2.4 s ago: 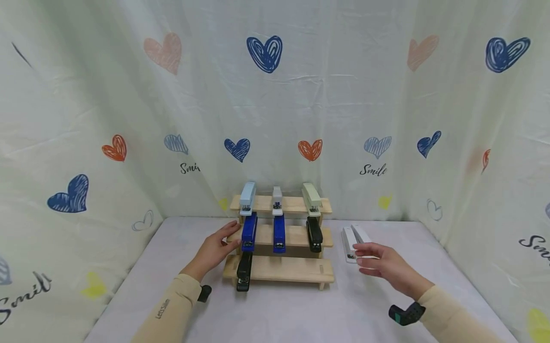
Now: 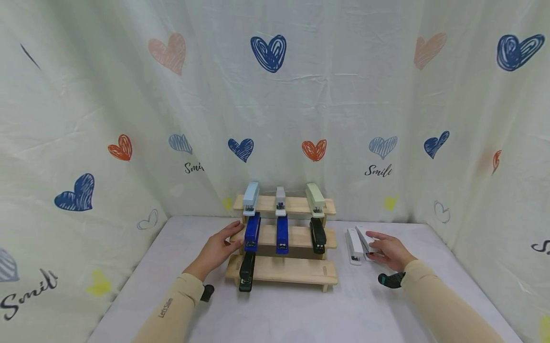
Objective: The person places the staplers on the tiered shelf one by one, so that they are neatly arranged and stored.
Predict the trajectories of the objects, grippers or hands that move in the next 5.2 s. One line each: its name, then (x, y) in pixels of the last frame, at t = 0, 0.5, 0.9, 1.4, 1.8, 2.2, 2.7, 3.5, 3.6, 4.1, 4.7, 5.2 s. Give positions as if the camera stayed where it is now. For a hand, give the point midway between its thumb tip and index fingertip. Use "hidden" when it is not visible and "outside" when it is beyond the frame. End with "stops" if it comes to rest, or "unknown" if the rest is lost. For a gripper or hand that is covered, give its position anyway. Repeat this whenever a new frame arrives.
white stapler: (366, 241) (367, 241) (374, 245) (382, 254) (364, 272) (329, 285) (290, 276) (283, 274) stops
right hand: (369, 241) (371, 242) (379, 244) (387, 256) (367, 273) (330, 288) (288, 277) (279, 273) stops

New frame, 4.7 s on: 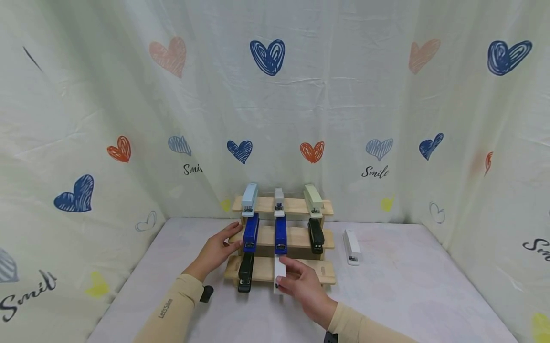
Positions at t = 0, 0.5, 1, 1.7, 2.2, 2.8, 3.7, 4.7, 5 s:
white stapler: (352, 246) (352, 246) (352, 246) (351, 246) (352, 245) (352, 246) (357, 249) (337, 278) (326, 279)
right hand: (275, 273) (278, 273) (323, 273) (356, 246) (353, 245) (353, 246) (359, 248) (337, 281) (325, 280)

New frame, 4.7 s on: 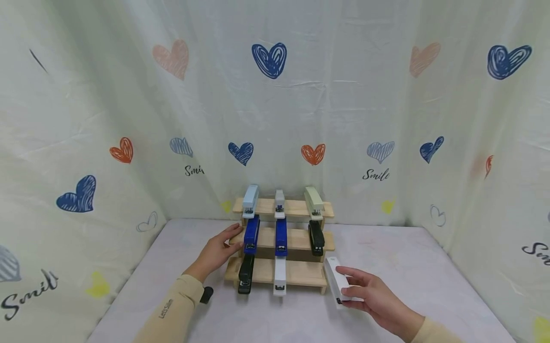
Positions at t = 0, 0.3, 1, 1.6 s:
white stapler: (337, 280) (326, 281) (316, 275) (317, 275)
right hand: (338, 282) (326, 282) (314, 276) (315, 273)

